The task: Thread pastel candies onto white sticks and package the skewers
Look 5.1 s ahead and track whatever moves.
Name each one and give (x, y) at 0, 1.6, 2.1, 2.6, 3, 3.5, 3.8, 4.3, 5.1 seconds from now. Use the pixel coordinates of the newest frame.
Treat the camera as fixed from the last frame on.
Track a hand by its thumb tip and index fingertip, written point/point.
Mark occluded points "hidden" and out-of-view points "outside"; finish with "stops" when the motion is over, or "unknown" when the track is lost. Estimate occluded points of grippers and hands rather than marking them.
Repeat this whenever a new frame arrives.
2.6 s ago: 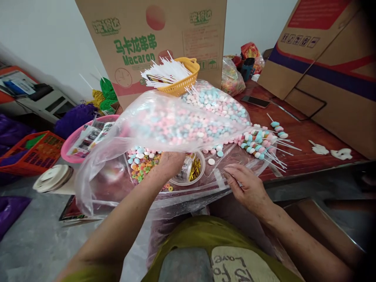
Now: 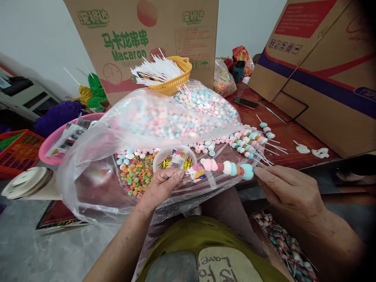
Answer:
pastel candy skewer: (228, 168) (226, 184) (220, 184) (214, 190) (212, 178) (213, 188) (213, 183) (218, 183) (216, 184)
clear printed candy wrapper: (196, 174) (213, 185) (209, 194) (213, 193) (203, 178) (205, 192) (207, 184) (211, 188) (212, 191)
left hand: (183, 173)/(186, 184) (211, 201)/(204, 179) (216, 222)/(213, 200) (215, 211)/(219, 181) (191, 183)/(188, 176) (199, 202)/(193, 194) (196, 179)/(193, 174) (214, 206)/(204, 191) (210, 182)/(210, 177)
right hand: (260, 178)/(253, 174) (253, 188)/(244, 189) (244, 179)/(239, 182) unknown

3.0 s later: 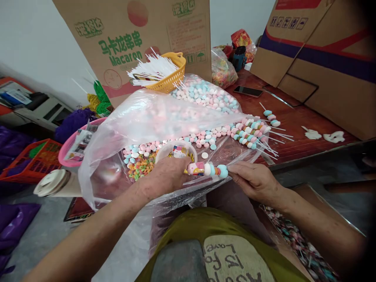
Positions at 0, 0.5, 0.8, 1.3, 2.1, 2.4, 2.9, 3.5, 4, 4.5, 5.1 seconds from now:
pastel candy skewer: (209, 170) (210, 179) (210, 174) (213, 173) (213, 176) (209, 178) (210, 175) (207, 175) (208, 179) stops
clear printed candy wrapper: (193, 168) (196, 179) (198, 173) (200, 176) (199, 178) (198, 179) (201, 176) (201, 177) (202, 180) (202, 176) (198, 180)
left hand: (189, 176)/(187, 169) (197, 193)/(192, 186) (195, 172)/(192, 167) (211, 195)/(202, 183) (208, 174)/(208, 169) (202, 195)/(204, 178) (199, 180)/(196, 173) (204, 192)/(206, 165) (212, 203)/(201, 194) (202, 187)/(206, 176) (197, 202)/(196, 191)
right hand: (234, 173)/(227, 172) (239, 183)/(229, 182) (235, 178)/(229, 182) (244, 174)/(235, 173) (227, 180)/(225, 186) (238, 177)/(229, 178) unknown

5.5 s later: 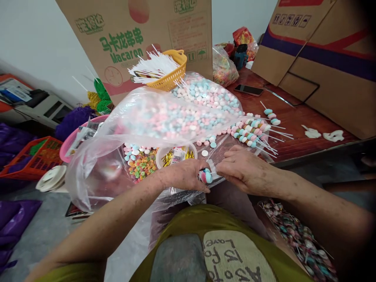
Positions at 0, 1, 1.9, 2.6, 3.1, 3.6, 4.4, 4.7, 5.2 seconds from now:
clear printed candy wrapper: (202, 176) (203, 175) (198, 184) (200, 177) (198, 180) (202, 182) (198, 180) (199, 175) (205, 182)
left hand: (208, 192)/(208, 179) (200, 181)/(198, 172) (194, 206)/(193, 198) (209, 194)/(204, 175) (208, 195)/(199, 187) (217, 200)/(212, 183) (198, 194)/(201, 188) (199, 185)/(201, 182) (208, 191)/(206, 174)
right hand: (223, 171)/(226, 178) (213, 176)/(227, 180) (213, 175)/(229, 180) (216, 171)/(232, 176) (214, 173)/(231, 179) (205, 178)/(214, 185) (209, 183)/(212, 181) (208, 176)/(214, 181) (207, 178)/(217, 185)

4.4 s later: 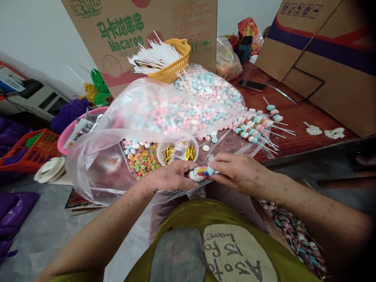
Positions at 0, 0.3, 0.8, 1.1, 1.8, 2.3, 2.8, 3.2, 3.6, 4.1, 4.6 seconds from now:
pastel candy skewer: (203, 172) (203, 169) (208, 175) (201, 167) (199, 173) (195, 177) (195, 166) (191, 140) (182, 155) (183, 149) (173, 142)
clear printed candy wrapper: (201, 173) (202, 169) (207, 176) (199, 167) (198, 174) (193, 177) (192, 166) (184, 132) (177, 147) (180, 146) (170, 139)
left hand: (200, 187)/(203, 181) (201, 178)/(203, 176) (209, 184)/(208, 168) (199, 175)/(201, 169) (207, 181)/(201, 181) (202, 188)/(199, 184) (197, 161)/(192, 146) (159, 127)/(164, 128) (174, 124)/(182, 131) (176, 137)/(192, 143) (187, 157)/(187, 152)
right hand: (212, 176)/(214, 175) (211, 170)/(217, 175) (209, 171)/(219, 179) (210, 165)/(210, 163) (212, 173)/(209, 176) (216, 181)/(206, 183) (206, 170)/(200, 172) (204, 156)/(202, 155) (190, 165)/(192, 172) (191, 155)/(196, 156) (201, 158)/(195, 156)

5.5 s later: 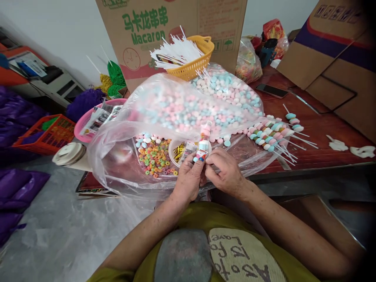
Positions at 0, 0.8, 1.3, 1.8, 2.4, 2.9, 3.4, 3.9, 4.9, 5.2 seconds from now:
pastel candy skewer: (203, 146) (197, 149) (192, 151) (189, 150) (190, 147) (201, 151) (213, 150) (212, 153) (213, 161) (207, 164)
clear printed candy wrapper: (203, 144) (196, 147) (192, 150) (187, 148) (188, 145) (199, 151) (212, 150) (212, 153) (212, 162) (206, 164)
left hand: (207, 157)/(204, 155) (202, 160)/(195, 157) (190, 143)/(187, 145) (192, 134)/(188, 140) (194, 140)/(201, 145) (203, 159)/(196, 137) (218, 160)/(216, 154) (211, 161)/(210, 152) (223, 178)/(222, 166) (213, 171)/(213, 164)
right hand: (211, 164)/(210, 169) (207, 168)/(201, 165) (203, 160)/(203, 160) (201, 161)/(200, 165) (199, 160)/(201, 167) (218, 154)/(227, 160) (226, 157)/(218, 149) (221, 157)/(218, 158) (226, 162)/(221, 164) (222, 166)/(218, 166)

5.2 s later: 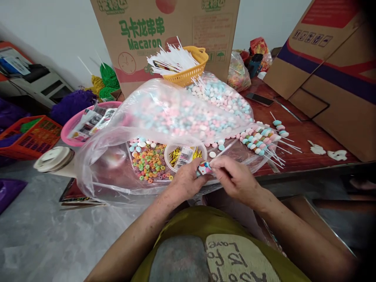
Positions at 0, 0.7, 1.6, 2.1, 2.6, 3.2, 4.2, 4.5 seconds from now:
pastel candy skewer: (204, 168) (212, 168) (195, 140) (205, 142) (198, 151) (194, 150) (218, 151) (217, 168)
clear printed candy wrapper: (204, 168) (212, 168) (194, 137) (205, 140) (196, 151) (193, 149) (214, 155) (216, 171)
left hand: (210, 176)/(210, 168) (219, 174)/(214, 160) (197, 160)/(200, 160) (202, 161)/(204, 158) (200, 165)/(201, 164) (205, 170)/(205, 173) (215, 163)/(208, 163) (219, 173)/(214, 159)
right hand: (219, 170)/(215, 170) (222, 167)/(219, 168) (213, 176)/(208, 168) (214, 176)/(210, 168) (209, 161)/(211, 159) (205, 164)/(206, 161) (241, 137)/(237, 140) (225, 164)/(221, 165)

